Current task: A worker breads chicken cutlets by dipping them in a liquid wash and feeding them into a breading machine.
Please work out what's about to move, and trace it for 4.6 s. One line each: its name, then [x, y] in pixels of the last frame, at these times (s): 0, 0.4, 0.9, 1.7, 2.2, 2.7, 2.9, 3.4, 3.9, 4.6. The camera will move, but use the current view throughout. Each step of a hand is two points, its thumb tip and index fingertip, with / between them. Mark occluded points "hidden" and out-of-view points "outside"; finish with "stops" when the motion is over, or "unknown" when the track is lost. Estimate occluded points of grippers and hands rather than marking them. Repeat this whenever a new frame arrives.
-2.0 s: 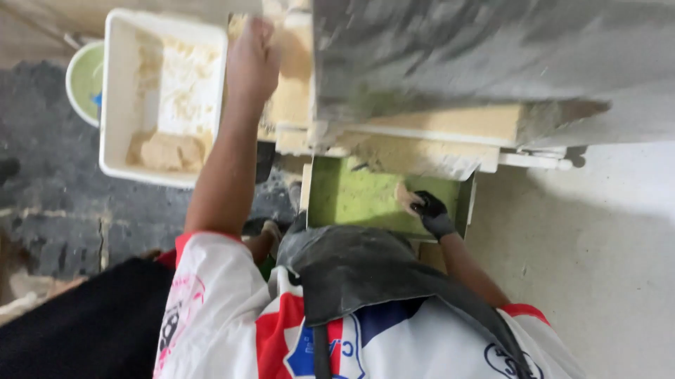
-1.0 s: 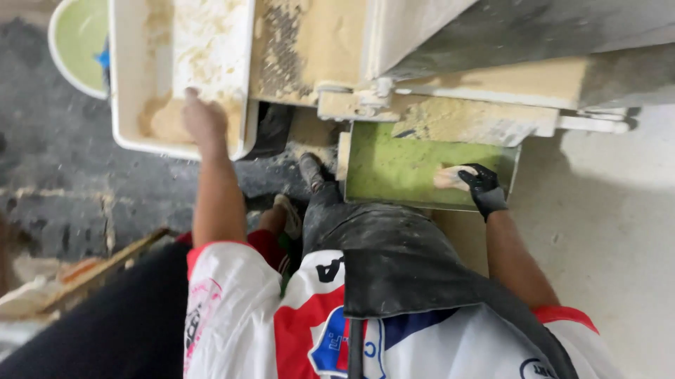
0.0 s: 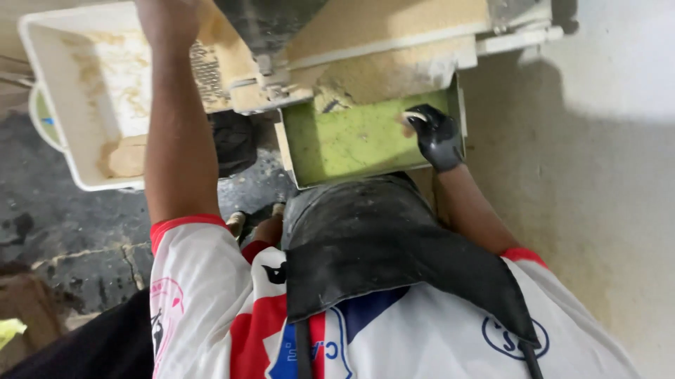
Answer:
chicken cutlet: [209, 23] [181, 10] [307, 122] [334, 0] outside outside outside hidden hidden outside
chicken cutlet: [409, 122] [405, 131] [410, 132] [419, 126] [380, 64] [342, 3] [342, 3] [342, 3] [342, 3] hidden
left hand: [173, 8]/outside outside [275, 103]/[276, 87] [321, 63]/[316, 54] [292, 150]/[291, 142] [251, 138]/[247, 128] [200, 68]/[192, 76] outside outside outside/[122, 5]
right hand: [407, 114]/[402, 111] [420, 117]/[415, 114] [429, 121]/[425, 118] [428, 113]/[424, 109] outside [355, 141]/[357, 117] [374, 131]/[376, 126] [398, 124]/[396, 134] [397, 141]/[392, 129] [389, 135]/[399, 156]

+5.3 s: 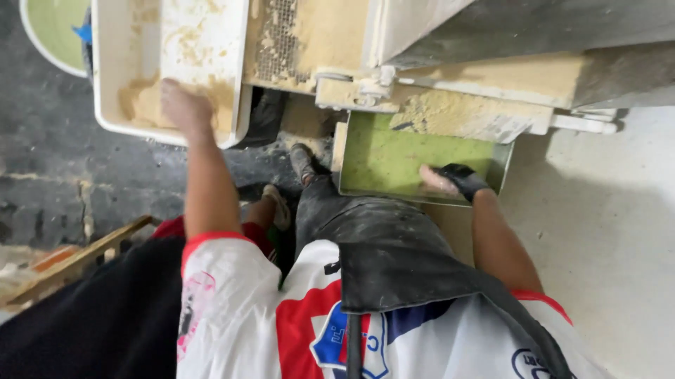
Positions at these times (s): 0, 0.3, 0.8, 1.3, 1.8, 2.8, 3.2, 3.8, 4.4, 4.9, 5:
chicken cutlet: hidden hidden outside [254, 13] [376, 123] [395, 16] [395, 16] hidden hidden [298, 13] [302, 14]
chicken cutlet: [436, 180] [433, 182] [450, 185] [466, 184] [509, 189] [561, 202] [537, 183] [560, 113] [619, 85] stops
left hand: [192, 90]/[175, 83] outside/[306, 0] outside outside [417, 117]/[411, 98] [433, 127]/[431, 111] [369, 154]/[361, 141] [339, 147]/[328, 131] outside [296, 0]/outside [304, 1]/outside
right hand: [418, 166]/[427, 172] [431, 190]/[441, 176] [435, 175]/[439, 162] [429, 169]/[428, 155] [448, 170]/[445, 164] [477, 175]/[469, 174] [455, 154]/[467, 146] [498, 77]/[509, 69] [396, 145]/[397, 134] [415, 168]/[413, 165] [418, 166]/[415, 165]

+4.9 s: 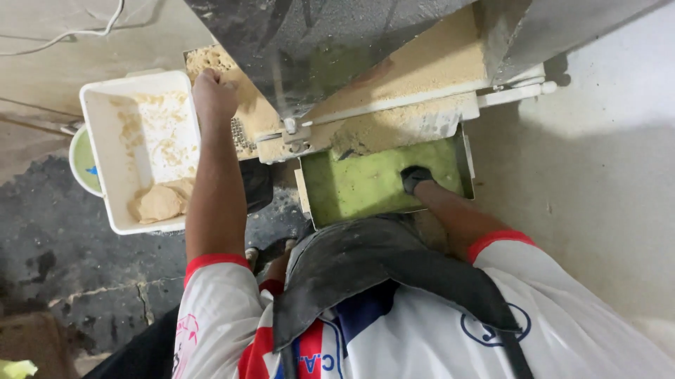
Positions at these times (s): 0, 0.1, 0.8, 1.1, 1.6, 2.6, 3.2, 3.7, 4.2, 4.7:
chicken cutlet: [241, 93] [241, 93] [163, 133] [126, 152] [163, 198] stops
chicken cutlet: [369, 74] [369, 74] hidden hidden hidden [240, 78] [272, 105] [369, 162] [384, 56] hidden
chicken cutlet: hidden hidden hidden [413, 156] [439, 162] [409, 156] [404, 166] [410, 164] [420, 153] [428, 147]
right hand: [406, 179]/[404, 177] [409, 176]/[408, 177] [408, 158]/[409, 150] [400, 163]/[410, 156] [421, 163]/[422, 153] [402, 167]/[409, 150] [409, 163]/[411, 154] [418, 161]/[414, 160] [432, 148]/[433, 144] [430, 140]/[431, 134]

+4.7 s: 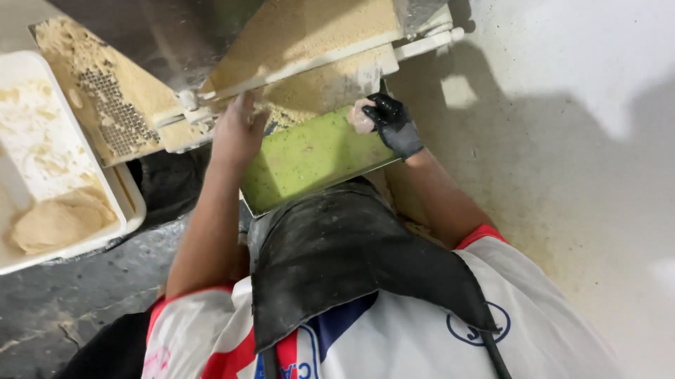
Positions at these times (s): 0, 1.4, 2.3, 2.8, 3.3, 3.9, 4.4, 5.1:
chicken cutlet: hidden hidden [130, 49] [81, 49] outside [55, 231] stops
chicken cutlet: [362, 116] [288, 20] hidden hidden hidden hidden [122, 66] [94, 93]
chicken cutlet: hidden hidden hidden [367, 150] [358, 139] [350, 147] [362, 137] [359, 133]
left hand: [267, 114]/[257, 103] [163, 65]/[149, 69] [108, 51]/[103, 31] [42, 36]/[44, 21] outside [128, 78]/[116, 77] [97, 66]/[91, 66] [66, 90]/[62, 88]
right hand: [361, 108]/[362, 101] [357, 139]/[352, 130] [373, 150]/[372, 136] [373, 160]/[372, 145] [354, 138]/[359, 130] [354, 146]/[361, 142] [355, 136]/[351, 136] [357, 130]/[359, 129]

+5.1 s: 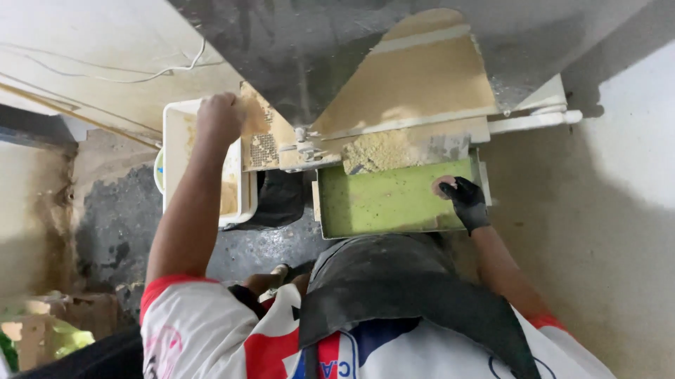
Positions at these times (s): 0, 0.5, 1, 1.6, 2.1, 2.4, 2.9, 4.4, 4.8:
chicken cutlet: [251, 114] [358, 168] [379, 86] hidden hidden hidden [293, 117] hidden [195, 202]
chicken cutlet: [444, 186] [431, 195] [459, 178] [427, 118] [382, 83] [382, 83] hidden hidden hidden
chicken cutlet: hidden hidden hidden hidden hidden hidden hidden [435, 194] [445, 206]
left hand: [240, 112]/[239, 111] [351, 158]/[348, 152] [364, 88]/[360, 87] [335, 189]/[336, 179] [305, 194]/[302, 185] [284, 154]/[280, 152] [289, 111]/[285, 110] unknown
right hand: [443, 183]/[446, 183] [429, 193]/[435, 188] [456, 175]/[464, 172] [431, 112]/[438, 104] [372, 204]/[372, 187] [417, 201]/[418, 191] [437, 195]/[431, 187] [432, 188]/[436, 183] [448, 210]/[446, 193]

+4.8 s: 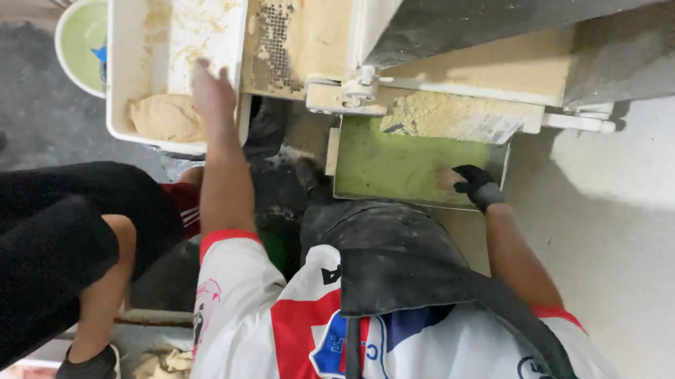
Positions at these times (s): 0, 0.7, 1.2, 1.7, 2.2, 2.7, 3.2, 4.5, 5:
chicken cutlet: hidden [311, 18] [286, 65] [402, 110] [428, 36] [420, 28] hidden outside hidden
chicken cutlet: [450, 179] [432, 177] [419, 159] [413, 156] [411, 154] [436, 148] [457, 155] [418, 34] [418, 34]
left hand: [219, 71]/[212, 67] outside [256, 59]/[259, 44] [378, 105]/[385, 90] [389, 79]/[403, 62] [354, 139]/[356, 126] [320, 113]/[317, 101] outside unknown
right hand: [453, 184]/[453, 166] [433, 186]/[432, 168] [432, 166]/[441, 165] [446, 156]/[443, 154] [423, 158]/[434, 146] [450, 154]/[468, 144] [454, 144]/[460, 139] [418, 182]/[432, 154] [436, 169]/[445, 153]

